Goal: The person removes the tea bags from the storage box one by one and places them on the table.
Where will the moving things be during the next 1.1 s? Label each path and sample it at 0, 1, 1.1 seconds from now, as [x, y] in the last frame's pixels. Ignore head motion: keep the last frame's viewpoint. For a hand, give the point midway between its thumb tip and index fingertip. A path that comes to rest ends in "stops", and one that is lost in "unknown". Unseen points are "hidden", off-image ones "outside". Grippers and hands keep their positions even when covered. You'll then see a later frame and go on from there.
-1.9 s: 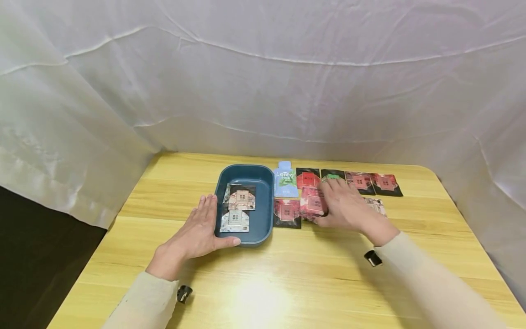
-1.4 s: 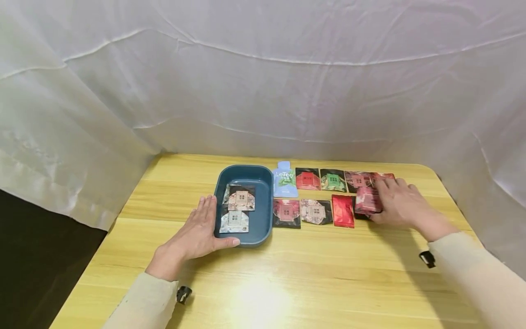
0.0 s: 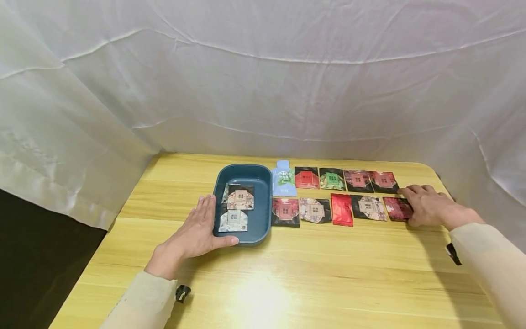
right hand: [406, 206] [324, 190] [307, 189]

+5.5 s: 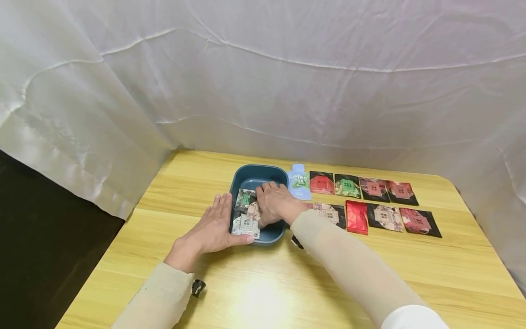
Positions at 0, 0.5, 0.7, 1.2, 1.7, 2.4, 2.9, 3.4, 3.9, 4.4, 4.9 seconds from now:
beige and black tea bag: [255, 211] [252, 204] [256, 201] [294, 214] [301, 246] [295, 249] [298, 253] stops
white and black tea bag: [246, 226] [246, 226] [246, 226] [246, 226] [246, 226] [246, 226] [246, 226] [244, 223] [243, 222] [247, 216] [246, 215]
right hand: [260, 208] [259, 205] [263, 202] [301, 215] [306, 248] [301, 251] [293, 217] [252, 218] [247, 221] [253, 215] [252, 212]

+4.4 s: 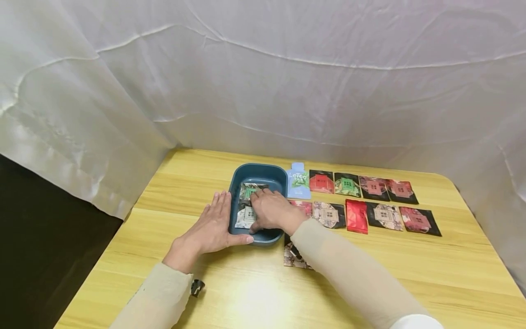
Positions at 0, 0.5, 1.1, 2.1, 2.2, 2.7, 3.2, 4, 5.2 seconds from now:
white and black tea bag: [247, 216] [246, 215] [246, 213] [289, 214] [299, 218] [333, 242] [333, 250] [329, 255] [329, 255]
right hand: [252, 215] [251, 212] [253, 211] [294, 216] [303, 220] [335, 239] [334, 246] [309, 219] [255, 196]

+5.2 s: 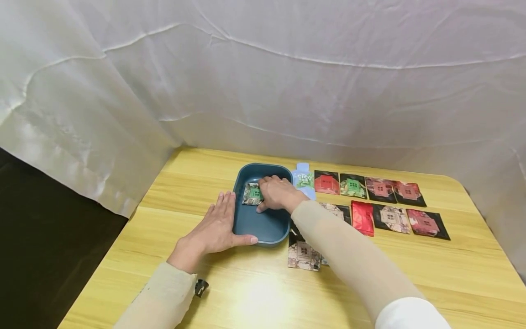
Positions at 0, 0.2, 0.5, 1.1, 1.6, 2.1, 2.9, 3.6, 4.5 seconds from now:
green and black tea bag: [254, 194] [254, 194] [253, 194] [254, 194] [254, 197] [257, 201] [255, 200] [295, 208] [376, 252]
right hand: [259, 197] [259, 198] [260, 200] [261, 197] [261, 198] [264, 202] [260, 198] [299, 210] [379, 253]

